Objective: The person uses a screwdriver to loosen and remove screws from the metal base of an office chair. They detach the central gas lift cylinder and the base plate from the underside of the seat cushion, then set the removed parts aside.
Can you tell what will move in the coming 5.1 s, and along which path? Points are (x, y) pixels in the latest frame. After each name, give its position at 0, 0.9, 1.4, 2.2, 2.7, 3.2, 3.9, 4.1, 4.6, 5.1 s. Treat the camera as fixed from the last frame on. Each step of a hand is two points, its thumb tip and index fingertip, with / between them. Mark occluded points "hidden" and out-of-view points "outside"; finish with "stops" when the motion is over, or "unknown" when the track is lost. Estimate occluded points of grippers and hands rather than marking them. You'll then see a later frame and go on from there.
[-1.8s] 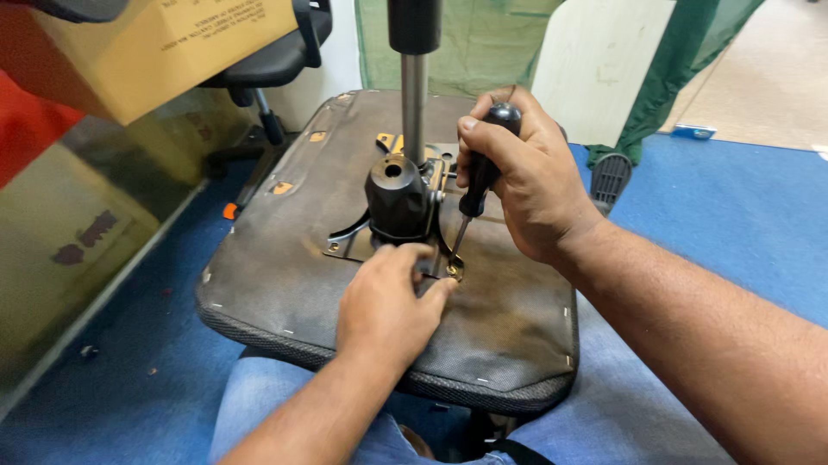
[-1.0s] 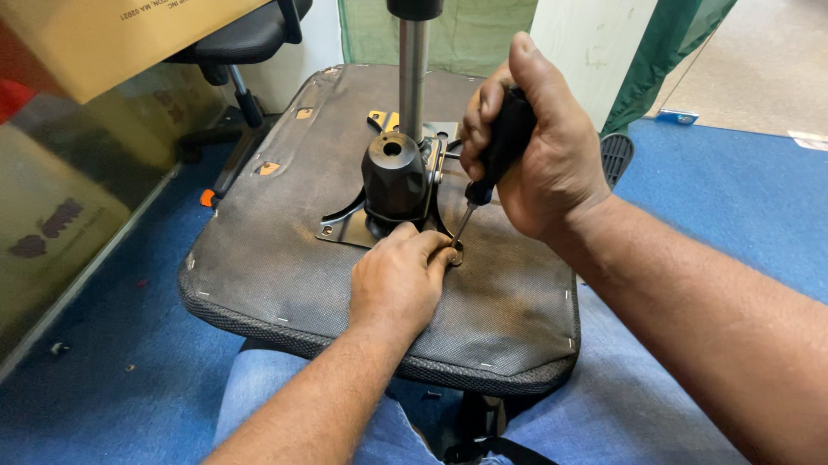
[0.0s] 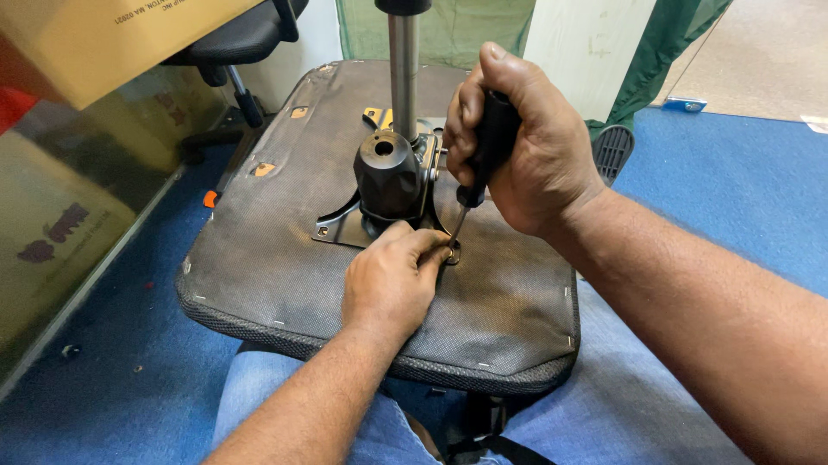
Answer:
black-handled screwdriver: (483, 161) (454, 163) (472, 156) (449, 149) (455, 147) (451, 142) (455, 152) (457, 156) (458, 149) (476, 141)
left hand: (448, 252)/(445, 243) (452, 248)/(443, 238) (459, 241)/(449, 232) (454, 229)/(454, 222) (455, 224)/(458, 214) (453, 230)/(453, 210) (451, 237)/(449, 231) (452, 238)/(448, 237) (454, 232)/(450, 223) (450, 229)/(450, 213)
right hand: (502, 48)/(481, 117) (492, 43)/(450, 92) (448, 89)/(460, 94) (463, 123)/(441, 132) (461, 169)/(442, 164) (454, 177)/(440, 153) (462, 184)/(439, 169) (447, 199)/(443, 174) (443, 211)/(445, 172) (458, 210)/(450, 207)

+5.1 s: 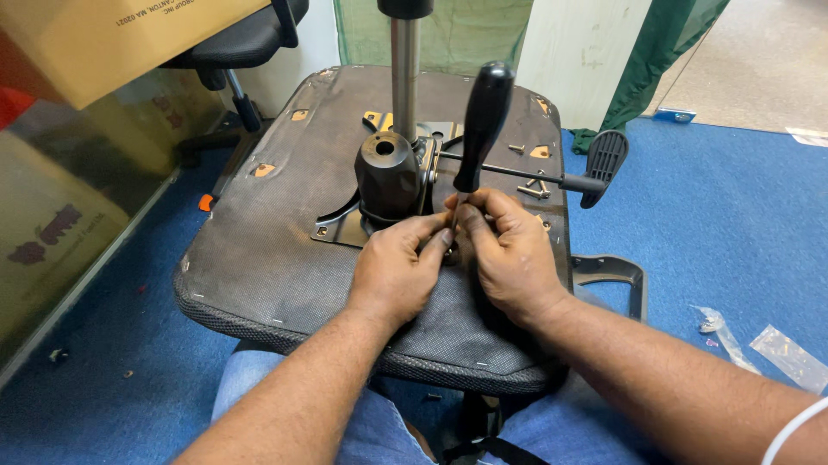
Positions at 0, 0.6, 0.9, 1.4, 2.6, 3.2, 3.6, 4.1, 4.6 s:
black-handled screwdriver: (477, 145) (450, 155) (457, 151) (471, 141) (464, 152) (435, 148) (446, 141) (469, 135) (451, 151)
left hand: (451, 231)/(451, 215) (443, 239)/(442, 217) (444, 234)/(436, 232) (445, 237)/(444, 223) (446, 241)/(434, 237) (444, 241)/(431, 233) (441, 237)/(436, 227) (443, 239)/(437, 235) (446, 244)/(432, 240)
right hand: (459, 212)/(451, 209) (447, 226)/(442, 217) (442, 230)/(440, 218) (455, 216)/(450, 205) (450, 220)/(443, 210) (447, 222)/(443, 211) (438, 231)/(441, 208) (446, 223)/(448, 205) (449, 227)/(445, 207)

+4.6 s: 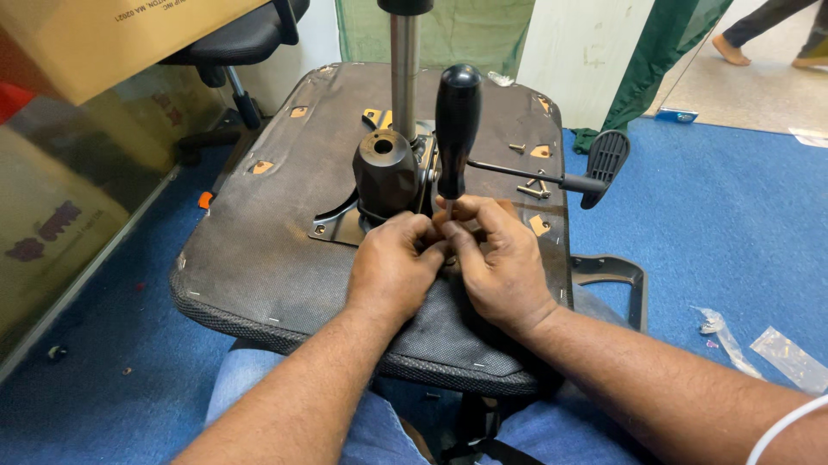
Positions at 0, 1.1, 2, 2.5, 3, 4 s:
black-handled screwdriver: (454, 151) (465, 145) (457, 144) (452, 136) (477, 132) (535, 143)
left hand: (448, 245)/(434, 242) (446, 246)/(430, 243) (446, 243)/(435, 241) (445, 242)/(439, 233) (448, 240)/(439, 233) (468, 260)/(438, 240)
right hand: (452, 228)/(447, 208) (449, 225)/(449, 210) (449, 223)/(451, 209) (447, 227)/(446, 212) (453, 216)/(451, 195) (481, 203)/(482, 190)

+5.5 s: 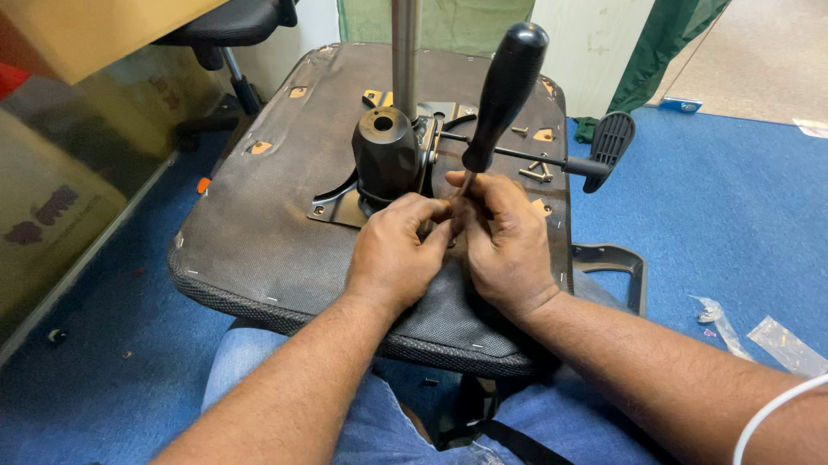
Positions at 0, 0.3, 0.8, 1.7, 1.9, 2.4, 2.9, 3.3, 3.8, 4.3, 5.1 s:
black-handled screwdriver: (490, 123) (482, 123) (471, 120) (482, 128) (481, 115) (476, 122) (471, 119) (494, 136) (488, 128) (502, 121) (542, 127)
left hand: (452, 226)/(448, 215) (450, 225)/(442, 218) (447, 226)/(440, 217) (450, 227)/(450, 211) (451, 227)/(447, 213) (449, 229)/(447, 214) (451, 224)/(448, 208) (453, 226)/(444, 220) (453, 227)/(441, 222) (451, 224)/(441, 218) (456, 227)/(431, 225)
right hand: (462, 203)/(455, 179) (457, 203)/(453, 187) (455, 204)/(457, 189) (458, 208)/(455, 195) (459, 204)/(451, 176) (455, 204)/(450, 188) (453, 203)/(448, 183) (455, 208)/(452, 197) (455, 207)/(454, 197) (455, 202)/(455, 177) (480, 190)/(479, 158)

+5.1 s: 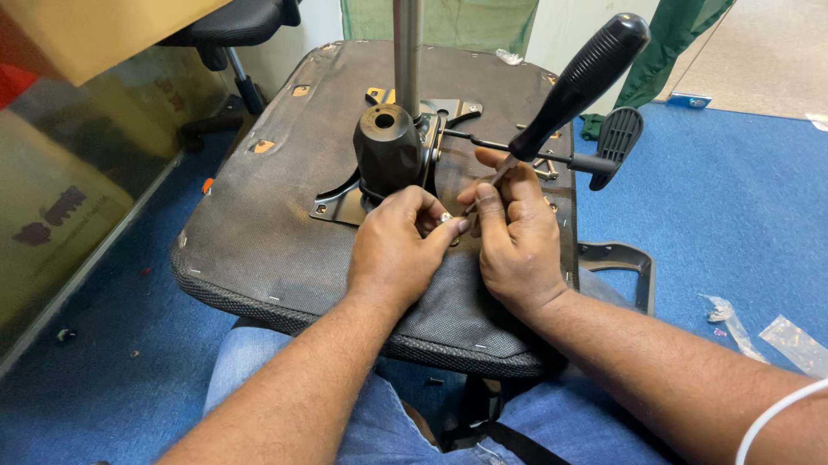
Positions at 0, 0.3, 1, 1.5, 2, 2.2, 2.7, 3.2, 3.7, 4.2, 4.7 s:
black-handled screwdriver: (546, 124) (533, 121) (533, 121) (528, 123) (528, 120) (527, 117) (522, 114) (519, 89) outside outside outside
office chair seat with metal mechanism and gas lift: (386, 195) (386, 195) (386, 195) (386, 195) (381, 191) (394, 195) (402, 196) (409, 193) (412, 187) (415, 200) (403, 198)
small metal screw: (445, 218) (460, 195) stops
left hand: (459, 225)/(434, 224) (445, 221)/(445, 202) (452, 213)/(450, 169) (411, 193)/(380, 198) (243, 209)/(178, 199) (257, 227)/(185, 222) (251, 240)/(199, 274) (352, 196)/(309, 162) (468, 142)/(427, 102) (492, 102)/(463, 150) (468, 90)/(454, 153)
right hand: (484, 188)/(482, 156) (483, 189)/(480, 164) (479, 186)/(479, 160) (477, 192)/(475, 165) (480, 189)/(472, 174) (477, 188)/(471, 171) (474, 186)/(470, 174) (485, 166)/(483, 148) outside outside outside

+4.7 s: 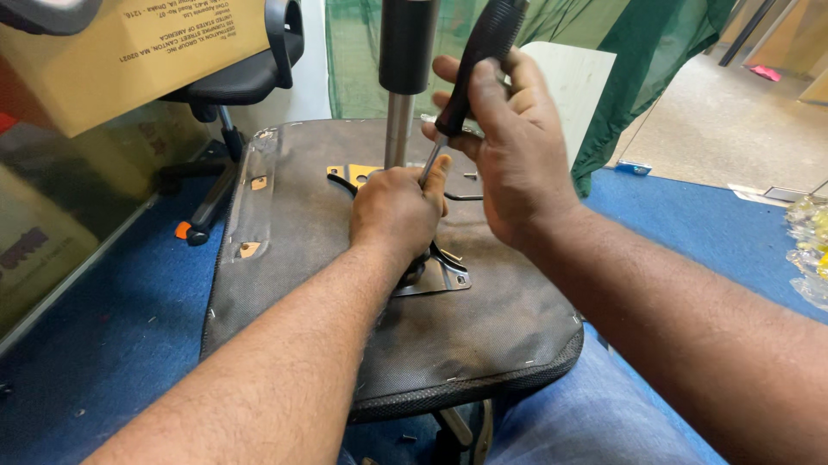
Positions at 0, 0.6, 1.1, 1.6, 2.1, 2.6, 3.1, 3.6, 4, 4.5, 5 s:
black-handled screwdriver: (468, 84) (458, 92) (467, 89) (460, 87) (461, 87) (462, 84) (422, 85) (353, 78) (383, 72) (362, 68) (362, 67)
office chair seat with metal mechanism and gas lift: (392, 253) (390, 252) (391, 251) (392, 254) (392, 254) (392, 252) (380, 248) (383, 240) (399, 222) (393, 234) (395, 233)
left hand: (450, 162)/(438, 214) (447, 168)/(440, 206) (443, 171)/(441, 204) (441, 177)/(434, 205) (446, 171)/(438, 203) (443, 172)/(439, 204) (405, 170)/(402, 199) (360, 164)/(355, 172) (357, 159)/(342, 176) stops
right hand: (484, 66)/(469, 51) (470, 84)/(446, 82) (450, 105)/(452, 95) (461, 100)/(440, 90) (467, 96)/(462, 89) (449, 91)/(454, 84) (402, 93)/(409, 73) (337, 82)/(346, 70) (369, 84)/(364, 78) (361, 78)/(344, 67) (347, 81)/(346, 61)

